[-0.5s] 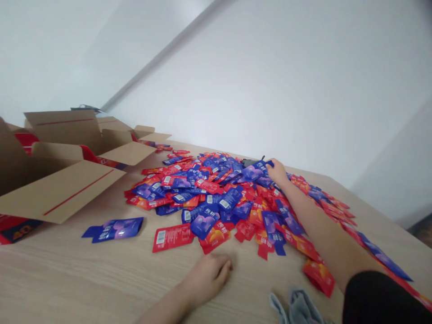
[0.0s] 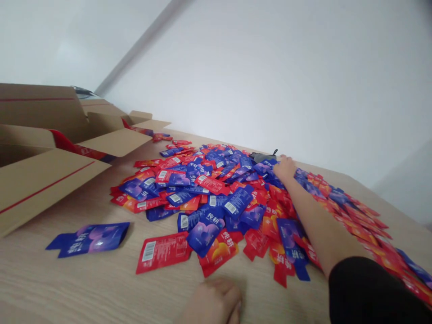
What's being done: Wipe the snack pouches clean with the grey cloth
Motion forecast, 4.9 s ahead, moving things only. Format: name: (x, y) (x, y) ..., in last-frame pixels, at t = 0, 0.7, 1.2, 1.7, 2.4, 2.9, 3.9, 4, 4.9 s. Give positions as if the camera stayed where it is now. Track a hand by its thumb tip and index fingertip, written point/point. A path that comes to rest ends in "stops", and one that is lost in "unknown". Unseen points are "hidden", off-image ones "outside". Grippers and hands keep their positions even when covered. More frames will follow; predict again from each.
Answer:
purple snack pouch: hidden (251, 151) (257, 206) outside outside outside outside outside outside
left hand: (228, 307)/(232, 315) (234, 303)/(234, 316) outside outside outside outside outside outside outside
right hand: (275, 165)/(278, 160) (252, 160)/(252, 159) outside/(251, 306) outside outside/(258, 300) outside outside/(254, 310) outside/(266, 303) outside/(259, 303)

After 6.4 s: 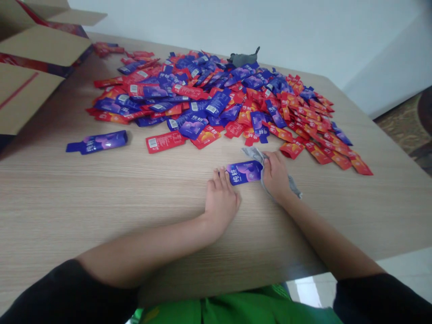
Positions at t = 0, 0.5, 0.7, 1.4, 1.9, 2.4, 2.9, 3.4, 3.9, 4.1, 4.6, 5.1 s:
grey cloth: (270, 169) (261, 164) (272, 165) (257, 163) (258, 167) (267, 166) (250, 166) (273, 169) (270, 176) (269, 176) (255, 171) (268, 174)
right hand: (264, 160)/(257, 152) (242, 164)/(241, 158) (255, 162)/(254, 156) (239, 166)/(236, 159) (252, 159)/(247, 153) (252, 163)/(248, 156) (231, 168)/(226, 164) (262, 165)/(259, 159) (263, 162)/(259, 158) (258, 161)/(255, 156) (255, 155)/(249, 147) (263, 161)/(260, 156)

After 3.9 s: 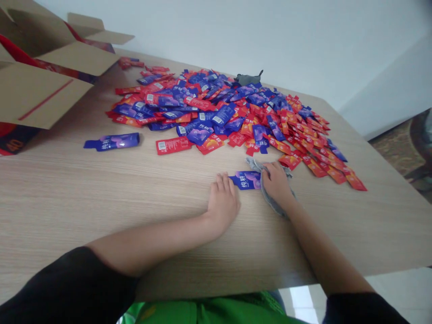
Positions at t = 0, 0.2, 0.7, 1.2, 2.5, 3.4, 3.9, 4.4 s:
grey cloth: (269, 184) (268, 184) (254, 177) (267, 182) (274, 182) (258, 180) (254, 181) (252, 182)
purple snack pouch: (248, 181) (246, 180) (242, 180) (246, 179) (248, 179) (246, 176) (241, 182) (238, 181)
right hand: (263, 170)/(259, 167) (258, 170)/(255, 165) (255, 163)/(250, 156) (262, 169)/(260, 165) (263, 170)/(260, 165) (240, 177)/(233, 171) (251, 174)/(246, 168) (246, 173)/(242, 167)

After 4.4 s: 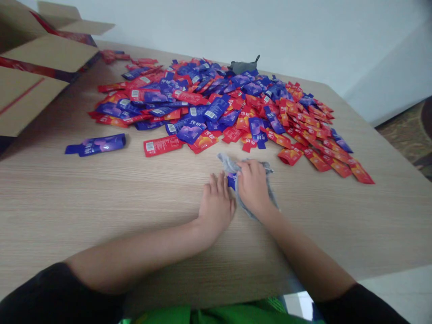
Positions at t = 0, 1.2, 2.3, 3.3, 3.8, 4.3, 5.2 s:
grey cloth: (248, 182) (248, 184) (270, 185) (258, 196) (261, 193) (276, 188) (267, 199)
purple snack pouch: (234, 181) (235, 181) (231, 183) (230, 180) (229, 180) (240, 192) (228, 171)
left hand: (232, 199)/(225, 178) (231, 198)/(225, 178) (228, 174)/(227, 171) (229, 178)/(224, 161) (227, 184)/(226, 169) (227, 184)/(232, 193) (234, 187)/(222, 167)
right hand: (242, 173)/(237, 166) (246, 172)/(241, 167) (273, 161)/(268, 161) (243, 176)/(242, 176) (249, 174)/(245, 174) (273, 161)/(270, 163) (257, 172)/(252, 163)

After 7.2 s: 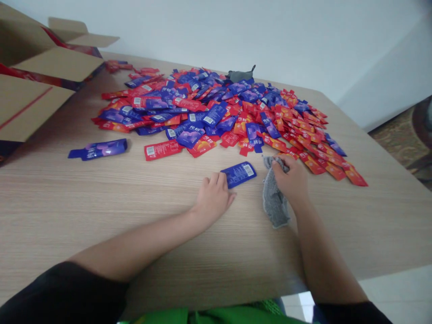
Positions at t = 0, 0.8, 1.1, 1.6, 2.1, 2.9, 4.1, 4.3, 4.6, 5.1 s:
grey cloth: (273, 193) (271, 204) (272, 204) (273, 204) (245, 195) (239, 199) (259, 191) (241, 188) (256, 191) (241, 189)
purple snack pouch: (239, 174) (246, 184) (246, 183) (247, 182) hidden hidden (241, 189) stops
left hand: (234, 194)/(226, 182) (241, 207)/(236, 187) (239, 204)/(231, 180) (236, 196)/(231, 177) (233, 199)/(232, 179) (227, 208)/(223, 187) (227, 204)/(226, 186) stops
right hand: (274, 162)/(270, 159) (264, 170)/(260, 168) (264, 171)/(261, 169) (264, 171)/(261, 169) (236, 168)/(235, 157) (227, 193)/(216, 177) (256, 179)/(257, 163) (230, 183)/(230, 166) (245, 182)/(246, 171) (233, 181)/(229, 171)

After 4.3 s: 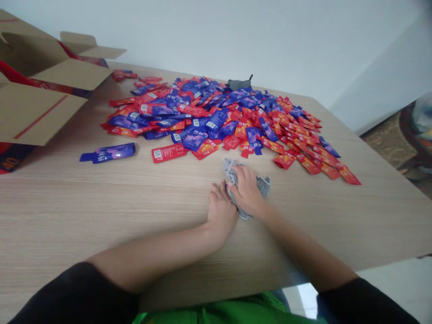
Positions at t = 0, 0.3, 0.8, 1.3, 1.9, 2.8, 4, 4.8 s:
grey cloth: (244, 187) (258, 191) (244, 189) (262, 190) (259, 192) (271, 188) (277, 187) (265, 182)
purple snack pouch: (242, 189) (239, 189) (241, 189) (242, 188) (241, 191) (249, 190) stops
right hand: (233, 183)/(234, 167) (247, 183)/(247, 172) (236, 181)/(232, 172) (256, 179)/(253, 172) (248, 181)/(246, 174) (264, 175)/(262, 170) (277, 172)/(274, 169) (264, 175)/(264, 174)

